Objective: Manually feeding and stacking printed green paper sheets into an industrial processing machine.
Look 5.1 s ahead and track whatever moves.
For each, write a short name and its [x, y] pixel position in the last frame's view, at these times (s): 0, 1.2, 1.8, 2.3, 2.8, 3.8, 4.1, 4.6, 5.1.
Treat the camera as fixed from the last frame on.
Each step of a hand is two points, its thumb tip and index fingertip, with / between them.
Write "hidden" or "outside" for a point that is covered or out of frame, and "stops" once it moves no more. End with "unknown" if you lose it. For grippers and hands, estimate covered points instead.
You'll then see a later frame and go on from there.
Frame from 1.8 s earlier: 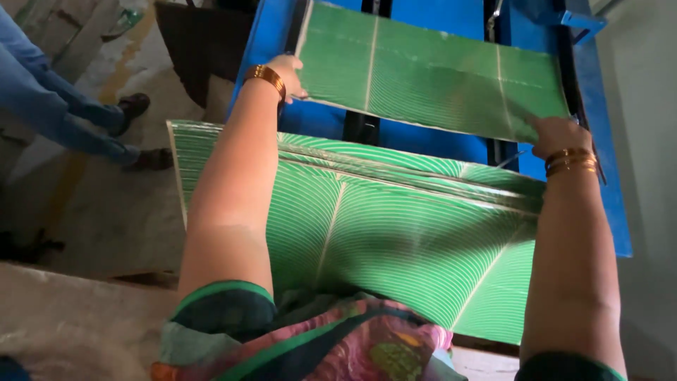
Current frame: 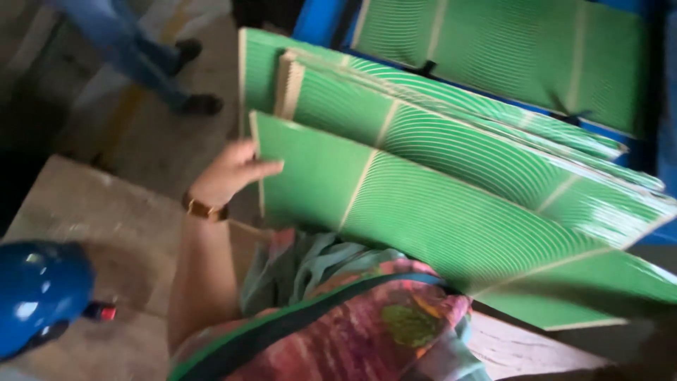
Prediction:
green leaf-print paper sheet: [434, 217] [487, 173] [477, 175] [496, 148] outside [495, 56] [492, 63] [493, 72] [494, 73]
left hand: [276, 166]/[285, 154] [335, 111]/[339, 71] [336, 111]/[334, 63] [302, 126]/[313, 60] unknown
right hand: [674, 285]/[676, 267] [522, 257]/[517, 233] [550, 256]/[541, 230] [588, 228]/[570, 207] [648, 43]/[627, 21] [561, 130]/[562, 104] [549, 139]/[582, 96] [554, 148]/[595, 93] [554, 149]/[593, 96]

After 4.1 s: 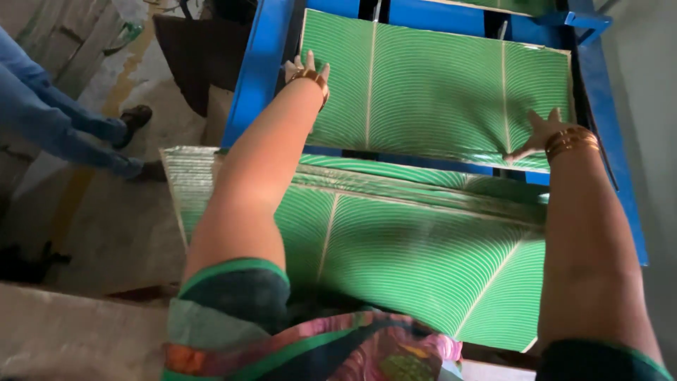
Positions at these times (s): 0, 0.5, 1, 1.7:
green leaf-print paper sheet: [436, 92] [439, 100] [441, 100] [441, 48]
left hand: [309, 118]/[326, 65] [307, 139]/[329, 62] [308, 132]/[329, 61] [331, 48]/[336, 35]
right hand: [507, 160]/[529, 111] [513, 170]/[541, 108] [514, 169]/[540, 109] [555, 107]/[571, 83]

